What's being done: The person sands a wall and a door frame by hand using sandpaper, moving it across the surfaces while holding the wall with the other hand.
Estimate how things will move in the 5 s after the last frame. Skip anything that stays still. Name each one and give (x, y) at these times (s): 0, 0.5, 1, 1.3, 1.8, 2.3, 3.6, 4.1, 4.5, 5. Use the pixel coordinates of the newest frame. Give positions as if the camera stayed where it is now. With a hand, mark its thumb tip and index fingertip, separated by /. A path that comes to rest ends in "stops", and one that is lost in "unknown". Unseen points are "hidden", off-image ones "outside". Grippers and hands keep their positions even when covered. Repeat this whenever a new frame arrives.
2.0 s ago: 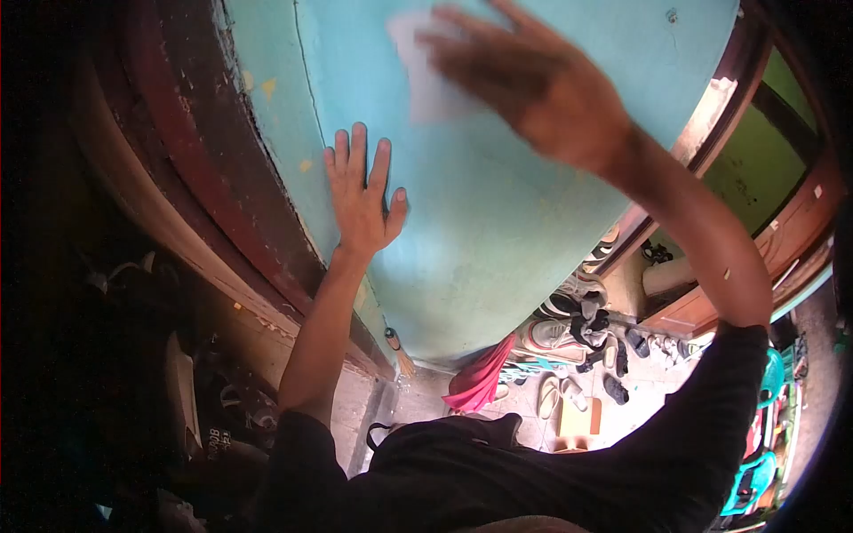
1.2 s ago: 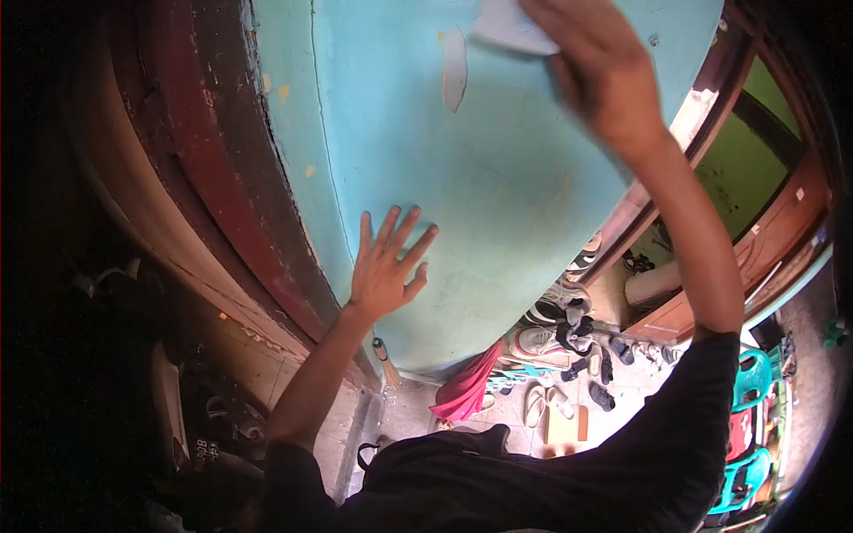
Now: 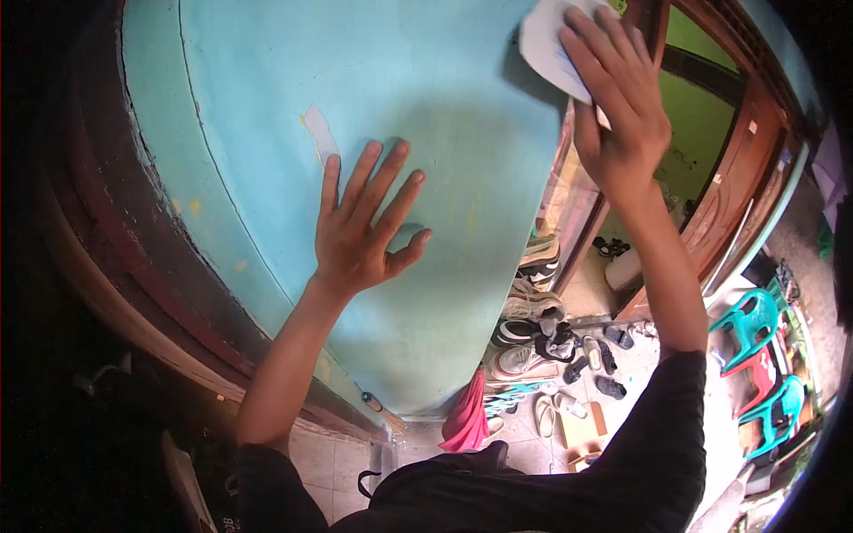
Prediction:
pale sandpaper sheet: (562, 48) (494, 115) (358, 270) (364, 306) (380, 350) (418, 346) (402, 391) (411, 385) (398, 384) (372, 388)
left hand: (425, 226)/(417, 170) (400, 248)/(399, 202) (358, 351)/(350, 319) (358, 387)/(360, 363) (388, 368)/(357, 345) (420, 349)/(403, 335) (415, 387)/(396, 388) (425, 385)/(404, 383) (413, 381)/(392, 381) (384, 383)/(366, 382)
right hand: (584, 82)/(558, 29) (529, 153)/(497, 117) (395, 265)/(359, 247) (379, 293)/(358, 284) (401, 340)/(388, 334) (451, 295)/(437, 295) (453, 382)/(426, 383) (451, 386)/(435, 381) (453, 386)/(439, 380) (451, 386)/(445, 383)

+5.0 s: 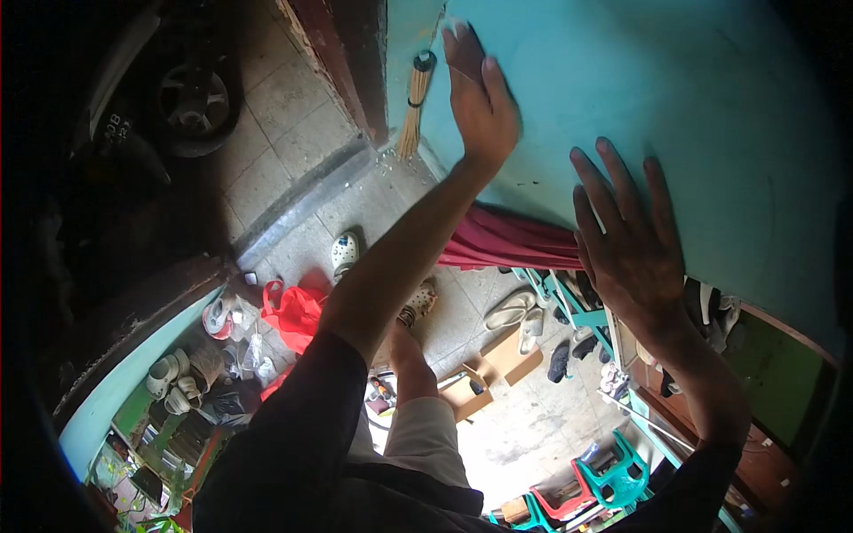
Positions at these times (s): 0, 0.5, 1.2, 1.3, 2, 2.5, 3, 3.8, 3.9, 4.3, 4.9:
pale sandpaper sheet: (461, 47) (469, 33) (483, 46) (528, 22) (534, 62) outside hidden hidden hidden hidden hidden
left hand: (493, 62)/(467, 28) (499, 61)/(473, 28) (495, 73)/(477, 23) (537, 47)/outside (551, 102)/(529, 46) (626, 17)/outside unknown
right hand: (597, 225)/(597, 204) (592, 228)/(592, 202) (586, 233)/(587, 205) (584, 230)/(586, 202) (655, 239)/(661, 189) unknown

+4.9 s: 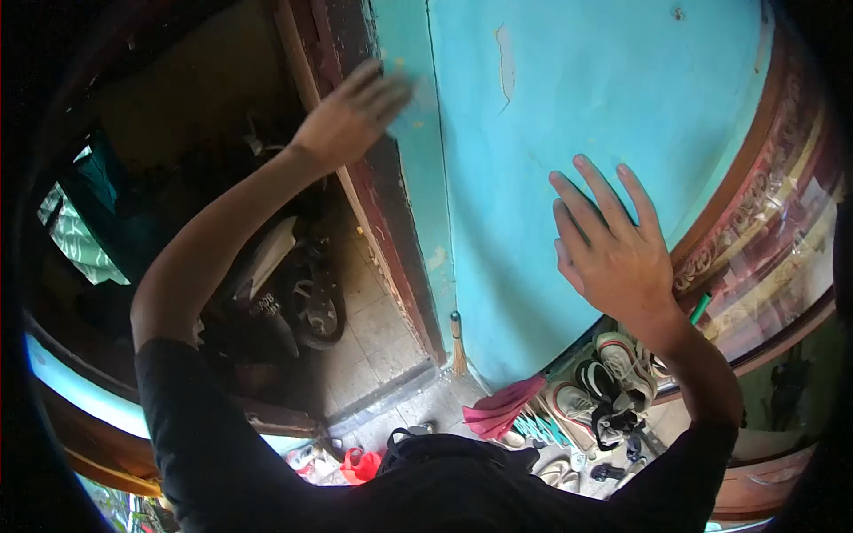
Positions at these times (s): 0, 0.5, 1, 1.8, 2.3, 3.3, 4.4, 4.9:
pale sandpaper sheet: (407, 101) (405, 103) (414, 127) (416, 117) (417, 115) (407, 142) (392, 133) (392, 114)
left hand: (381, 125)/(409, 93) (380, 120)/(412, 92) (380, 130)/(409, 101) (397, 143)/(410, 122) (389, 137)/(412, 104) (380, 146)/(407, 127) (366, 71)/(386, 38) (357, 70)/(375, 34)
right hand: (569, 239)/(572, 212) (570, 246)/(574, 225) (569, 246)/(571, 226) (575, 236)/(563, 213) (568, 242)/(568, 223) (407, 163)/(416, 124) (401, 144)/(391, 120) (403, 128)/(394, 105)

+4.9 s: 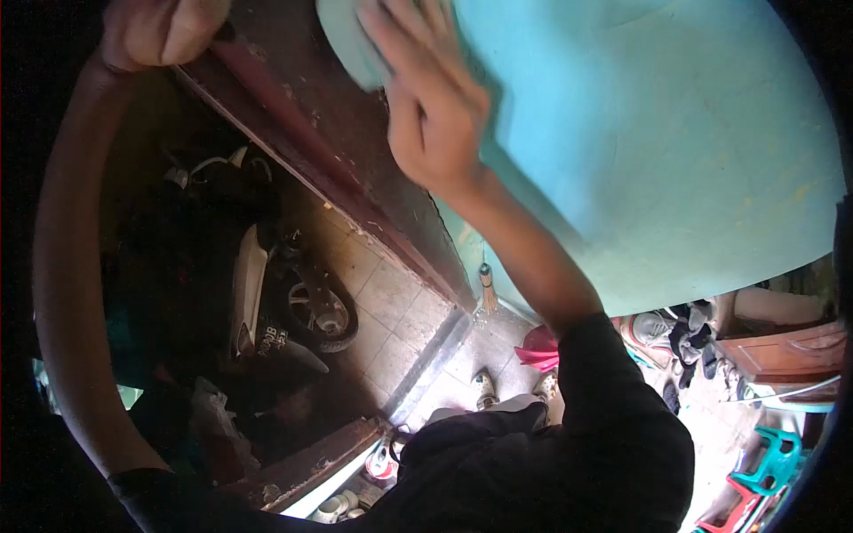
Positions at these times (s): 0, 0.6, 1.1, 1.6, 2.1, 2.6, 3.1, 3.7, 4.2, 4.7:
pale sandpaper sheet: (360, 37) (354, 14) outside (391, 94) (387, 93) (364, 21) (448, 201) (427, 90) (411, 138) (416, 146)
right hand: (390, 62)/(362, 14) (396, 39)/outside (394, 22)/outside (417, 119)/(381, 84) (407, 118)/(375, 78) (398, 51)/outside (456, 218)/(448, 191) (431, 146)/(428, 106) (416, 165)/(411, 138) (422, 165)/(408, 147)

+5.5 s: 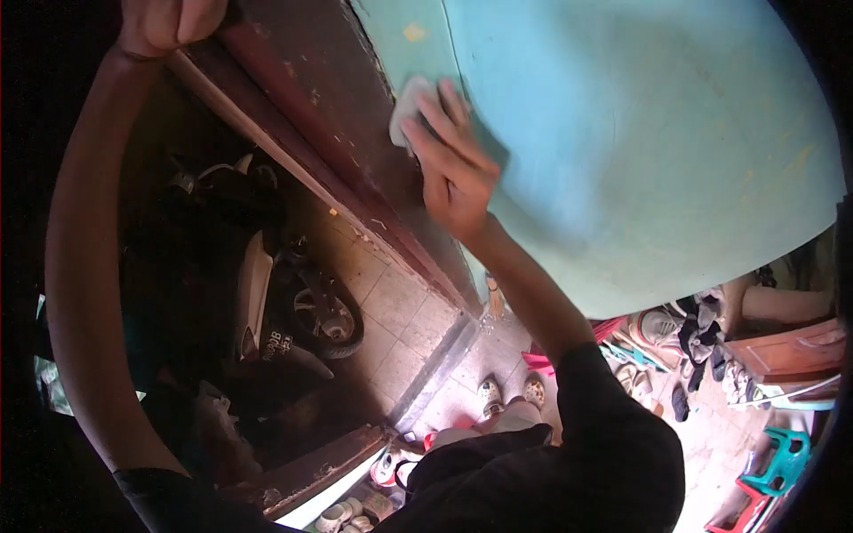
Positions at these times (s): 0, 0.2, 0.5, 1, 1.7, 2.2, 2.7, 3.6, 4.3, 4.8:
pale sandpaper sheet: (416, 112) (351, 23) (380, 56) (355, 6) (439, 174) (436, 166) (431, 117) (402, 68) hidden hidden
right hand: (414, 135)/(397, 116) (384, 66)/(361, 43) (393, 80)/(367, 63) (391, 50)/(363, 25) (451, 195)/(431, 182) (431, 176)/(416, 160) (431, 144)/(412, 125) (414, 113)/(390, 91) unknown

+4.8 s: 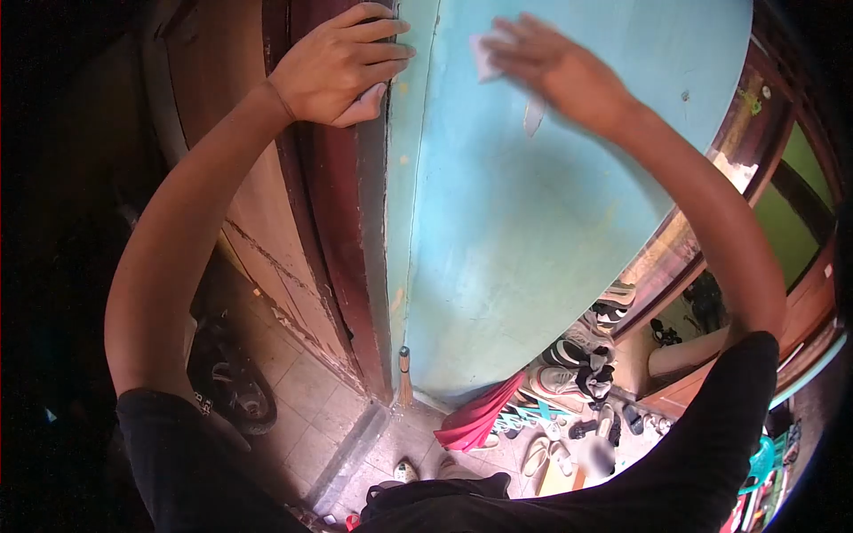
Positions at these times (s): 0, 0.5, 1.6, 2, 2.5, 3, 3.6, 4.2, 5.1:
pale sandpaper sheet: (489, 56) (470, 3) (625, 52) (612, 141) (662, 113) (655, 166) (657, 78) (517, 7) (460, 4)
left hand: (365, 84)/(401, 56) (375, 89)/(402, 59) (508, 123)/(518, 70) (492, 137)/(501, 87) (495, 144)/(496, 90) (483, 169)/(482, 117) (466, 224)/(461, 173) (450, 271)/(452, 218) (444, 272)/(451, 220)
right hand: (534, 65)/(496, 59) (493, 12)/(479, 4) (654, 89)/(633, 61) (634, 172)/(611, 152) (687, 134)/(676, 116) (680, 158)/(668, 148) (680, 107)/(667, 100) (551, 26)/(533, 20) (504, 22)/(465, 10)

